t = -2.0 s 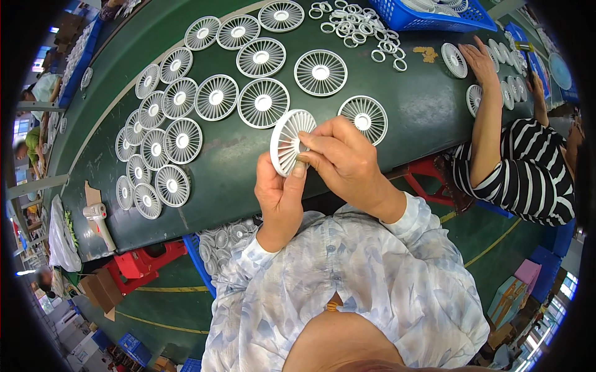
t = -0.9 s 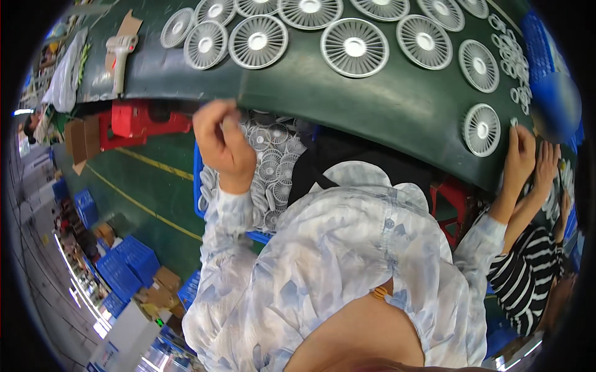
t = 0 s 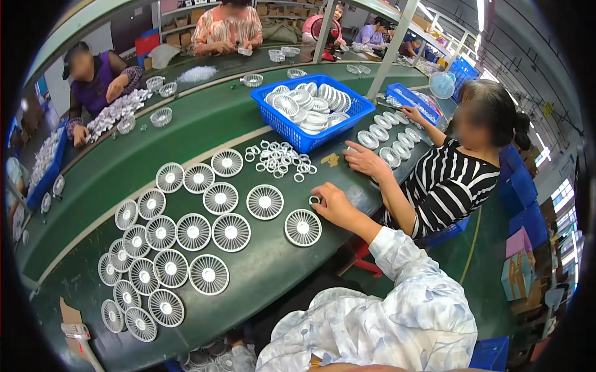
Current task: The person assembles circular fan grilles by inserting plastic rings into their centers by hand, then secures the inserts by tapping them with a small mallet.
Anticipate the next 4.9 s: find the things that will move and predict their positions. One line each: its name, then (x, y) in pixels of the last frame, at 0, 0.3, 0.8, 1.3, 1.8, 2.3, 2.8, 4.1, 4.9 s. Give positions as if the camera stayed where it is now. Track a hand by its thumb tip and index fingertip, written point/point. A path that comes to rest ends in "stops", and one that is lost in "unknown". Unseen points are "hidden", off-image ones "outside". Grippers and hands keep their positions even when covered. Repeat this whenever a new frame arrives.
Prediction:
small white plastic ring: (315, 200) (309, 200) (313, 202) (294, 243) (286, 245) (284, 244) (271, 251) hidden hidden
white round fan grille: hidden (229, 350) (281, 248) (285, 245) (277, 248) (276, 247) (267, 252) (263, 264) (257, 269)
left hand: (236, 327)/(230, 328) (220, 337)/(215, 333) (271, 255)/(275, 243) (281, 256)/(282, 242) (270, 258)/(274, 245) (274, 260)/(272, 247) (266, 262)/(266, 253) (278, 282)/(267, 261) (276, 275)/(251, 255)
right hand: (314, 205)/(313, 198) (310, 207)/(305, 197) (314, 209)/(310, 197) (298, 250)/(296, 236) (288, 256)/(288, 242) (285, 254)/(283, 240) (280, 259)/(271, 245) (297, 212)/(296, 185) (291, 204)/(288, 176)

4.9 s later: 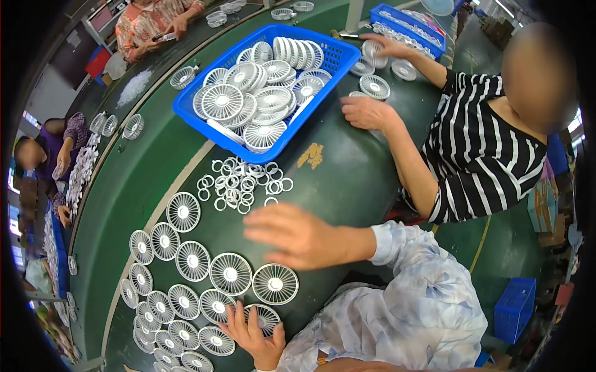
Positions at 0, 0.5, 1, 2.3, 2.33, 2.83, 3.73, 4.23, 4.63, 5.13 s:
yellow-faced mallet: (348, 36) (348, 36) (354, 39) (364, 37) (363, 34) (292, 91) (318, 231) (319, 240) (314, 268) (255, 226)
white round fan grille: (260, 321) (261, 317) (254, 319) (261, 317) (261, 318) (257, 318) (259, 315) (290, 302) stops
white round fan grille: (230, 273) (230, 273) (230, 273) (230, 273) (230, 273) (230, 273) (230, 273) (230, 273) (230, 273) (247, 296)
white round fan grille: (193, 260) (193, 260) (193, 260) (193, 260) (193, 260) (193, 260) (193, 260) (193, 260) (216, 295) (224, 281)
left hand: (281, 321)/(251, 306) (275, 314)/(250, 302) (279, 322)/(256, 313) (285, 318)/(259, 312) (286, 317)/(259, 311) (303, 296)/(281, 282) (288, 311)/(265, 305) (308, 309)/(282, 300) (255, 303)/(231, 294) (250, 285)/(243, 268)
right hand: (270, 258)/(251, 233) (334, 59)/(336, 43) (347, 46)/(348, 40) (365, 46)/(374, 50) (368, 40)/(377, 45) (324, 134)/(326, 125) (342, 263)/(351, 254) (343, 268)/(349, 259) (338, 280)/(349, 274) (289, 253)/(296, 244)

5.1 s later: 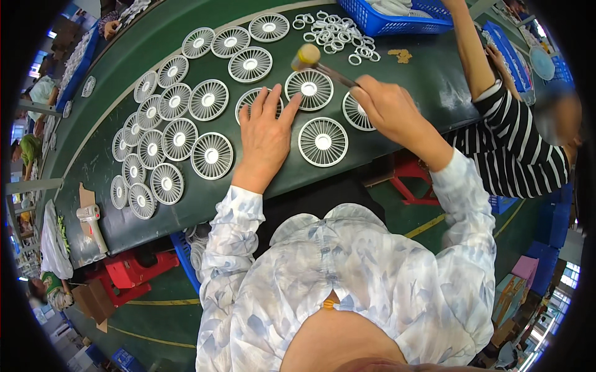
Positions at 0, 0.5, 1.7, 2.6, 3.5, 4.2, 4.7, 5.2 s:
yellow-faced mallet: (328, 71) (337, 72) (332, 92) (275, 144) (390, 144) (405, 158) (363, 87) (306, 76)
white round fan grille: (211, 155) (211, 155) (207, 157) (257, 150) (350, 166) hidden hidden hidden
white round fan grille: (361, 109) (361, 109) (361, 109) (361, 109) (403, 132) hidden hidden hidden
white round fan grille: (258, 108) (255, 116) (311, 93) (309, 95) (373, 143) hidden hidden hidden
white round fan grille: (250, 64) (250, 64) (250, 64) (250, 64) (250, 64) (250, 64) (249, 65) (305, 91)
left hand: (283, 121)/(292, 96) (274, 133)/(270, 116) (236, 166)/(211, 153) (277, 168)/(241, 135) (367, 188)/(376, 174) (342, 202)/(355, 196) (262, 88)/(245, 71) (276, 122)/(244, 85)
right hand: (357, 93)/(364, 94) (361, 92)/(371, 97) (350, 112)/(362, 111) (308, 146)/(321, 142) (395, 160)/(398, 155) (404, 176)/(405, 174) (382, 122)/(372, 114) (336, 109)/(343, 100)

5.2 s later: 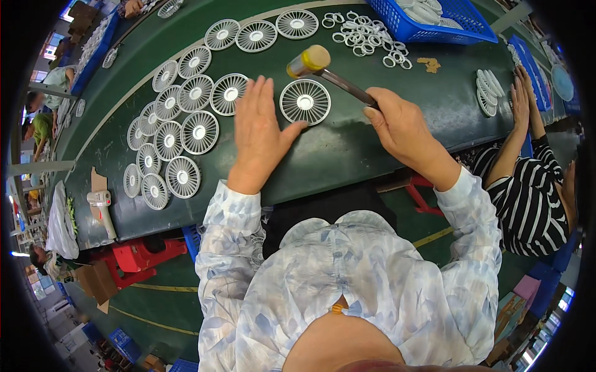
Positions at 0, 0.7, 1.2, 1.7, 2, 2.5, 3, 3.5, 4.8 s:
yellow-faced mallet: (333, 78) (325, 88) (306, 141) (408, 207) (373, 216) (364, 228) (362, 194) (360, 203) (354, 117)
white round fan grille: (230, 94) (282, 137) (289, 138) (269, 133) (275, 131) (259, 140) (260, 144) (261, 140) (326, 112)
white round fan grille: (199, 132) (199, 132) (199, 132) (199, 132) (199, 132) hidden hidden hidden (258, 145)
left hand: (299, 122)/(268, 81) (296, 159)/(276, 132) (296, 157)/(260, 115) (283, 146)/(249, 109) (279, 149)/(249, 112) (278, 155)/(243, 117) (280, 157)/(250, 120) (272, 158)/(252, 123) (277, 163)/(263, 154)
right hand: (362, 115)/(369, 106) (363, 119)/(373, 115) (340, 155)/(350, 149) (402, 214)/(407, 224) (364, 229)/(363, 232) (359, 236)/(358, 243) (362, 200)/(361, 191) (367, 213)/(366, 214) (385, 146)/(395, 141)

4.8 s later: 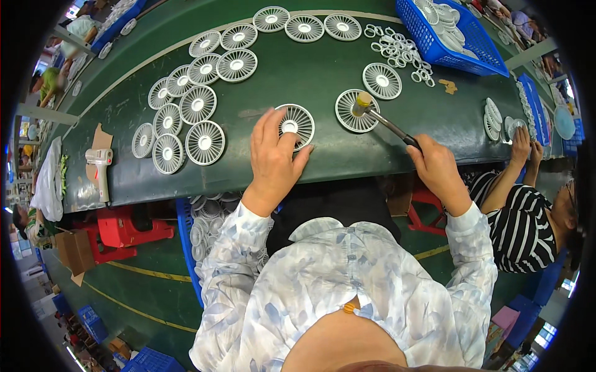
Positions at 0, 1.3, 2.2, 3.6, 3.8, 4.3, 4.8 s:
yellow-faced mallet: (382, 119) (348, 120) (364, 72) (445, 155) (430, 133) (391, 119) (377, 99)
white round fan grille: (291, 126) (322, 123) (322, 123) hidden hidden hidden hidden
white round fan grille: (205, 142) (264, 143) (285, 147) hidden hidden hidden hidden
white round fan grille: (342, 27) (342, 27) (342, 27) (361, 27) (386, 65) (483, 91) (483, 91)
white round fan grille: (304, 28) (304, 28) (304, 28) (319, 25) (336, 60) (346, 96) (351, 113)
left hand: (305, 148)/(295, 136) (280, 158)/(269, 155) (313, 167)/(298, 118) (344, 51)/(334, 28) (344, 98)/(338, 74) (329, 116)/(313, 79) (335, 133)/(317, 93)
right hand: (406, 148)/(415, 146) (382, 150)/(394, 147) (387, 112)/(394, 110) (439, 181)/(442, 176) (431, 169)/(435, 165) (413, 153)/(425, 153) (399, 141)/(411, 141)

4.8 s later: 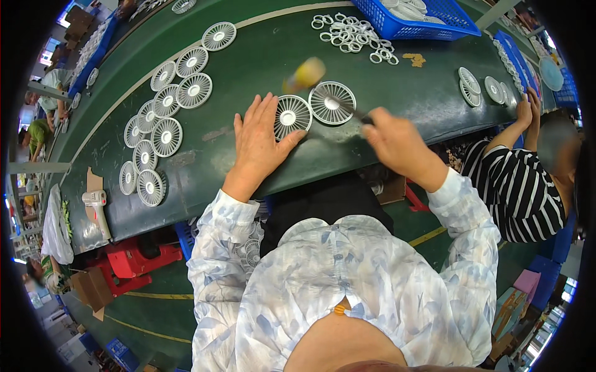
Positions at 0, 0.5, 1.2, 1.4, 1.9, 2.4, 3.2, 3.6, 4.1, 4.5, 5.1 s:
yellow-faced mallet: (331, 91) (311, 124) (343, 78) (311, 103) (366, 101) (302, 124) (306, 77) (280, 92) (266, 89) (279, 124) (297, 105)
white round fan grille: (289, 118) (383, 106) stops
white round fan grille: (219, 36) (216, 36) (285, 103) (292, 101) (337, 93) (351, 75) stops
white round fan grille: (194, 90) (194, 90) (194, 90) (194, 90) (214, 98) (313, 105) stops
white round fan grille: (192, 61) (192, 61) (192, 61) (192, 61) (192, 61) (192, 61) (250, 119) (265, 91) stops
white round fan grille: (168, 100) (168, 100) (168, 100) (168, 100) (168, 100) (168, 100) (168, 100) (168, 102) (247, 127) (252, 126) (274, 107)
white round fan grille: (167, 137) (167, 137) (167, 137) (167, 137) (167, 137) (167, 137) (167, 137) (167, 137) (167, 137) (171, 136) (222, 156)
left hand: (299, 135)/(273, 100) (227, 57)/(211, 42) (286, 126)/(264, 82) (289, 127)/(265, 80) (240, 127)/(225, 110) (255, 143)/(225, 110) (260, 141)/(242, 113) (208, 116)/(185, 101) (247, 153)/(234, 134) (195, 145)/(175, 135) (240, 174)/(225, 160)
right hand: (363, 129)/(377, 126) (353, 141)/(367, 135) (376, 121)/(388, 121) (348, 120)/(362, 118) (387, 128)/(401, 129) (340, 148)/(355, 143) (347, 114)/(362, 114) (319, 125)/(336, 122) (313, 123)/(328, 117) (317, 137)/(333, 132) (333, 127)/(350, 126)

